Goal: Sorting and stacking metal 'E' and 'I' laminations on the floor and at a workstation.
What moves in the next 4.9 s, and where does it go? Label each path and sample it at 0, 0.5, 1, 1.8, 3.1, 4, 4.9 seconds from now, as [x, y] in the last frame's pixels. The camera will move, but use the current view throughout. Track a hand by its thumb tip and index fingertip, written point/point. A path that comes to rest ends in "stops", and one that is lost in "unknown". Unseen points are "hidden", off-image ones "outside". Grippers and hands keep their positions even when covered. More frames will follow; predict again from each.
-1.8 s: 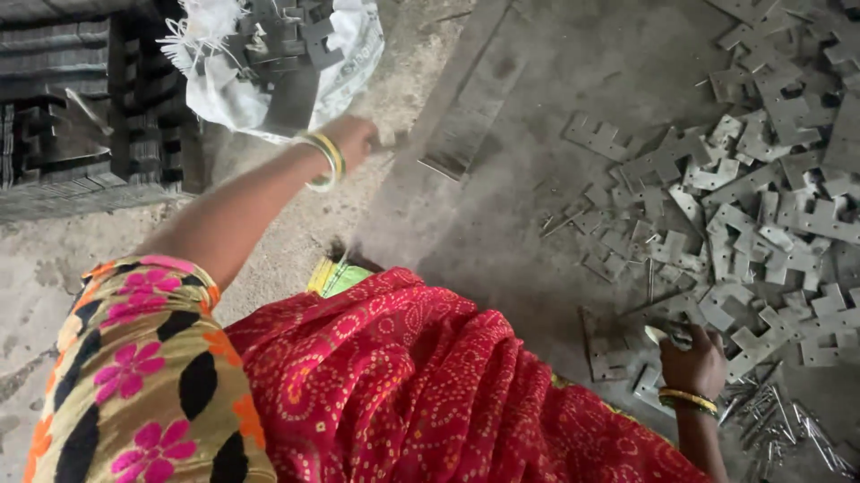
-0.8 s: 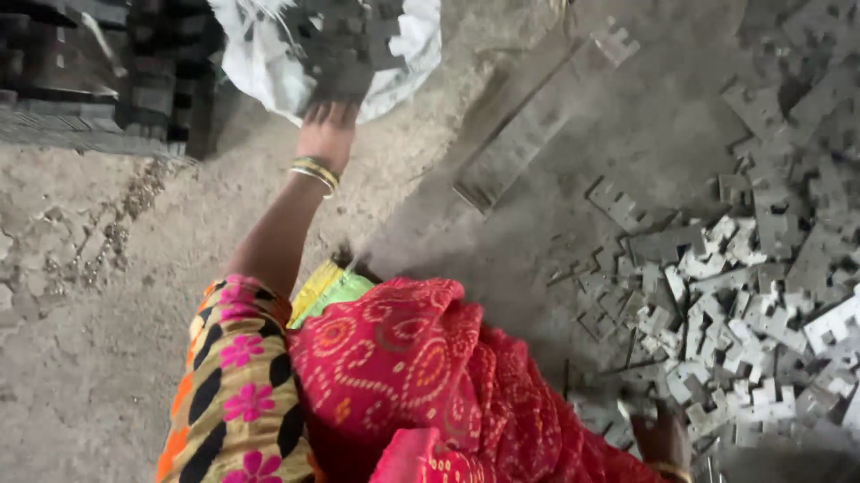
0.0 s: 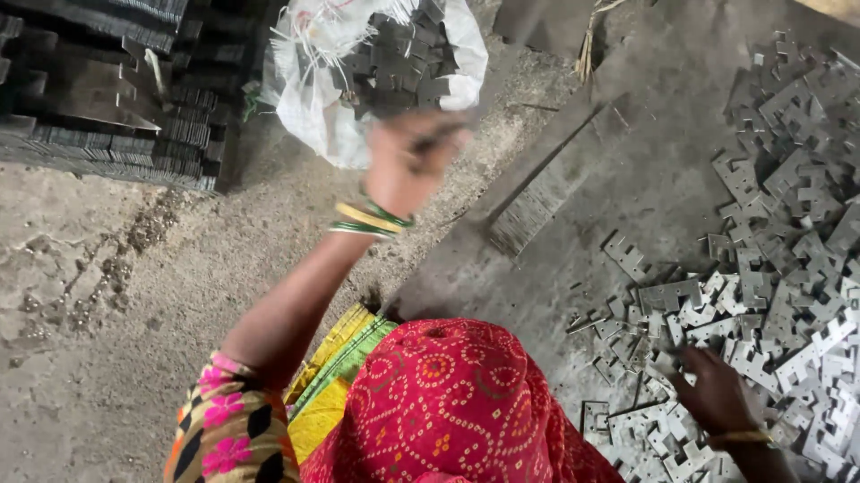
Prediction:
long metal strip: [490, 87] [521, 158] [510, 172] stops
white woven sack: [376, 74] [376, 74] [385, 60] [403, 37] [454, 187] stops
left hand: [452, 136]/[464, 118] [465, 229]/[477, 178] outside [357, 98]/[298, 88] [568, 452]/[574, 444] [637, 418]/[633, 408] [649, 412]/[658, 398]
right hand: [665, 370]/[670, 349] [584, 268]/[591, 243] [464, 106]/[467, 104] [521, 70]/[520, 72] outside outside/[652, 478] outside

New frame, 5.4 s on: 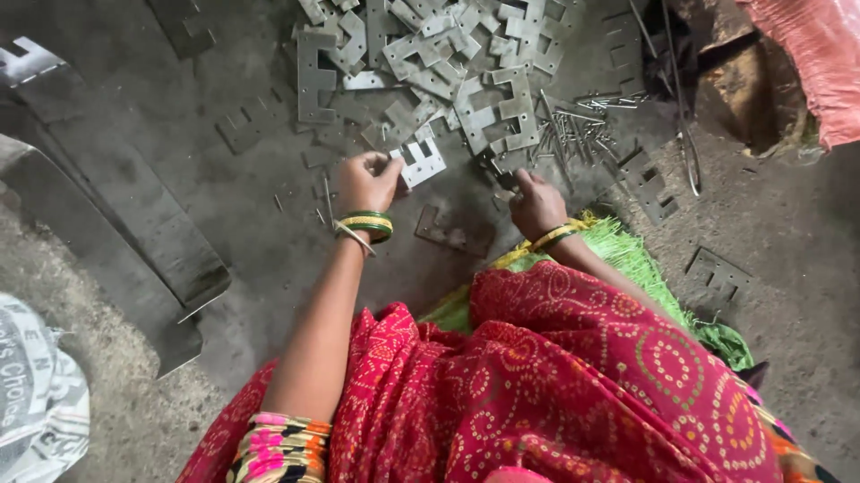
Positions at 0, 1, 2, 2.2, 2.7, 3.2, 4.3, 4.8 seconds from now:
bunch of metal E laminations: [418, 158] [433, 153] [435, 142] [438, 152] [438, 151] [437, 158] [437, 142] [427, 150]
metal E lamination: [497, 174] [467, 128] [453, 178] [524, 162] [470, 184] [466, 178] [465, 187] [474, 144]
left hand: [400, 157]/[397, 167] [424, 159]/[419, 176] [431, 165]/[426, 181] [435, 167]/[429, 184] [431, 167]/[427, 183] [426, 167]/[420, 185] [429, 168]/[422, 184] [421, 165]/[416, 180]
right hand: [514, 195]/[510, 179] [462, 186]/[472, 160] [470, 204]/[470, 188] [474, 192]/[470, 177] [480, 210]/[476, 192] [476, 210]/[471, 199] [484, 216]/[485, 210] [486, 201]/[488, 188]

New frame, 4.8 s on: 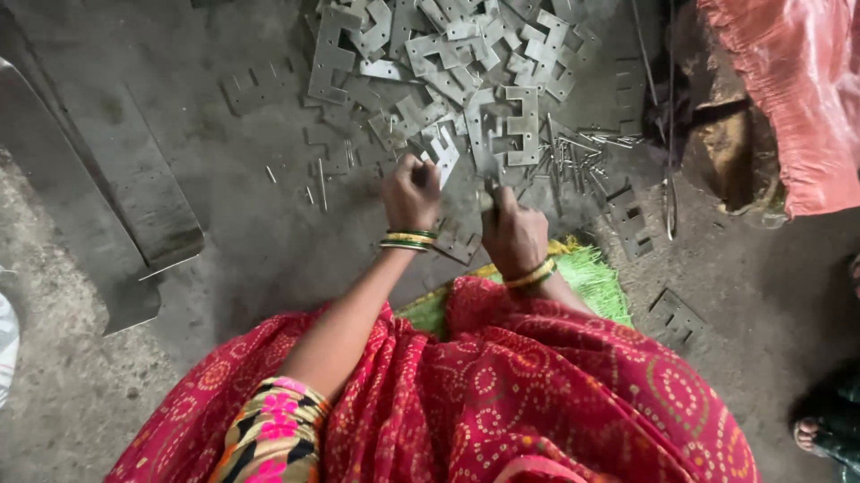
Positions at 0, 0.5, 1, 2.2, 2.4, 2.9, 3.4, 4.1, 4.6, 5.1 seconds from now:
bunch of metal E laminations: [439, 152] [439, 158] [439, 161] [429, 163] [416, 159] [414, 149] [407, 164] [423, 162] [417, 170] [419, 178]
metal E lamination: [489, 154] [527, 168] [472, 194] [495, 178] [502, 180] [503, 178] [522, 169] hidden hidden hidden
left hand: [432, 165]/[423, 180] [430, 166]/[422, 182] [430, 168]/[423, 183] [413, 179]/[402, 178] [408, 168]/[397, 164] [408, 163]/[396, 148] [415, 154]/[413, 146] [388, 129]/[431, 132] [381, 136]/[421, 144] [394, 143]/[430, 151]
right hand: [486, 212]/[490, 200] [489, 211]/[489, 193] [486, 214]/[482, 209] [506, 217]/[505, 206] [518, 219]/[519, 205] [511, 216]/[518, 206] [546, 200]/[545, 187] [520, 127]/[548, 109] [482, 137]/[501, 116] [497, 150]/[494, 148]

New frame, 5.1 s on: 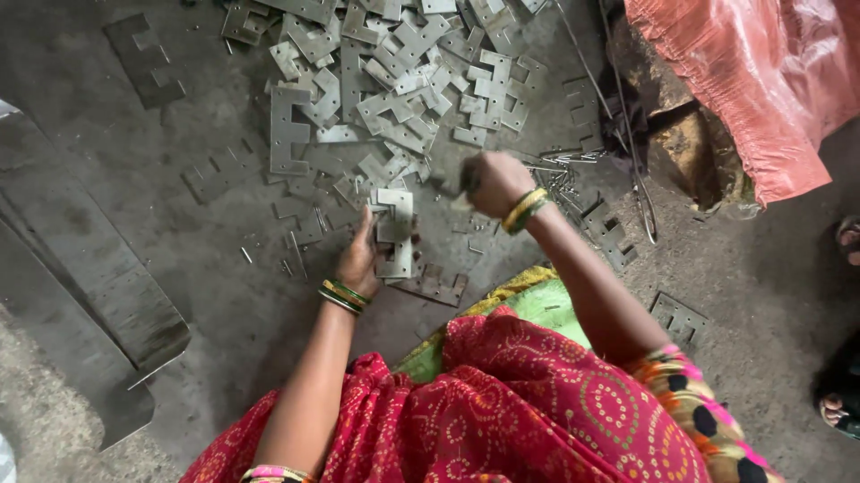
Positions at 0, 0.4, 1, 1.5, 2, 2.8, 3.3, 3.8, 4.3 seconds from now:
bunch of metal E laminations: [394, 233] [406, 222] [396, 186] [401, 192] [403, 203] [388, 207] [404, 201] [398, 205] [397, 216]
left hand: [362, 206]/[400, 204] [363, 188]/[419, 193] [364, 160]/[402, 159] [363, 170]/[403, 172] [366, 173]/[408, 173] [354, 192]/[383, 195] [367, 177]/[414, 183] [349, 184]/[391, 181] [389, 184]/[407, 189]
right hand: [466, 189]/[463, 187] [485, 77]/[506, 54] [489, 94]/[528, 68] [481, 127]/[480, 72] [475, 126]/[483, 107] [511, 51]/[519, 31] [498, 91]/[520, 69] [463, 138]/[482, 122] [523, 108]/[541, 95]

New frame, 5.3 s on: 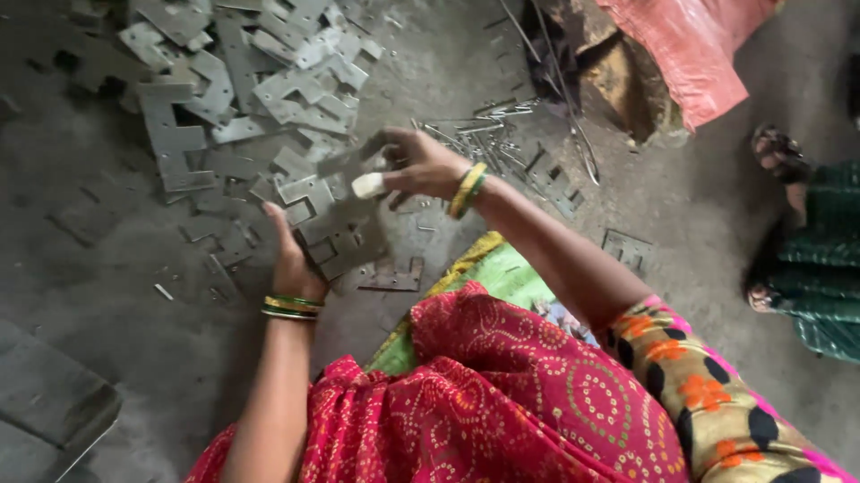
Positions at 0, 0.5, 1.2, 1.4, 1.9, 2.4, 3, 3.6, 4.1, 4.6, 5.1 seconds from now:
bunch of metal E laminations: [329, 225] [353, 235] [353, 238] [348, 238] [338, 225] [325, 233] [288, 262] [296, 270] [300, 265] [300, 260] [301, 254]
left hand: [266, 206]/[322, 194] [312, 202]/[361, 201] [299, 206]/[368, 211] [293, 208]/[366, 217] [275, 204]/[344, 192] [258, 209]/[319, 195] [193, 259]/[266, 218] [212, 257]/[296, 226] [208, 272]/[251, 239] [216, 244]/[283, 210] [247, 239]/[300, 217]
right hand: [386, 172]/[378, 145] [561, 194]/[570, 170] [493, 77]/[492, 49] [498, 77]/[497, 46] [490, 82]/[488, 37] [416, 126]/[411, 104] [399, 254]/[396, 228] [329, 128]/[299, 109] [331, 16]/outside [364, 92]/[346, 85] [361, 120]/[323, 104]

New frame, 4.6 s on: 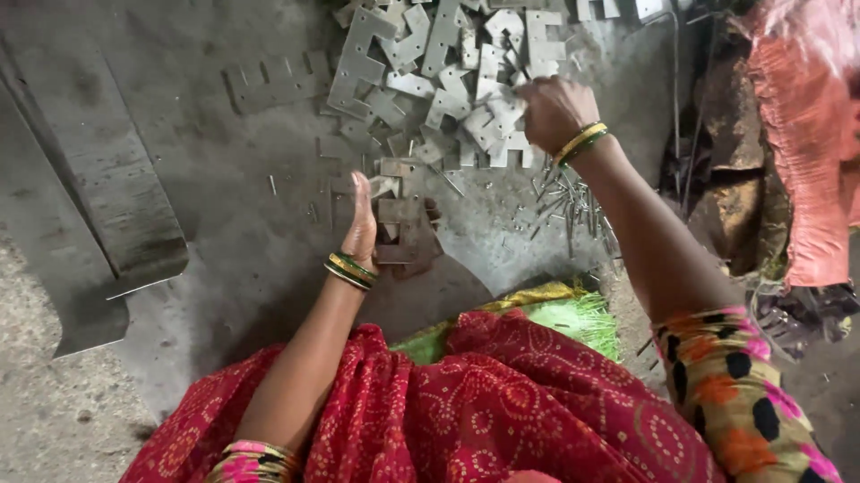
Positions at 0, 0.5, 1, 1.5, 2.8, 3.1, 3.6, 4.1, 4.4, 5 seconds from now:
bunch of metal E laminations: [403, 225] [410, 221] [420, 217] [419, 219] [405, 214] [412, 219] [410, 222] [409, 219] [406, 219] [397, 225]
left hand: [350, 175]/[408, 176] [379, 185]/[423, 189] [404, 192]/[429, 190] [381, 183]/[428, 184] [403, 203]/[415, 195] [376, 185]/[398, 187] [349, 195]/[367, 175] [354, 188]/[370, 175] [361, 188]/[387, 181] [371, 201]/[384, 193]
right hand: [536, 115]/[521, 101] [515, 135]/[492, 106] [528, 146]/[516, 127] [497, 154]/[504, 118] [518, 130]/[516, 128] [479, 172]/[483, 164] [489, 144]/[500, 107] [502, 169]/[506, 130] [501, 167]/[497, 157] [469, 127]/[489, 95]

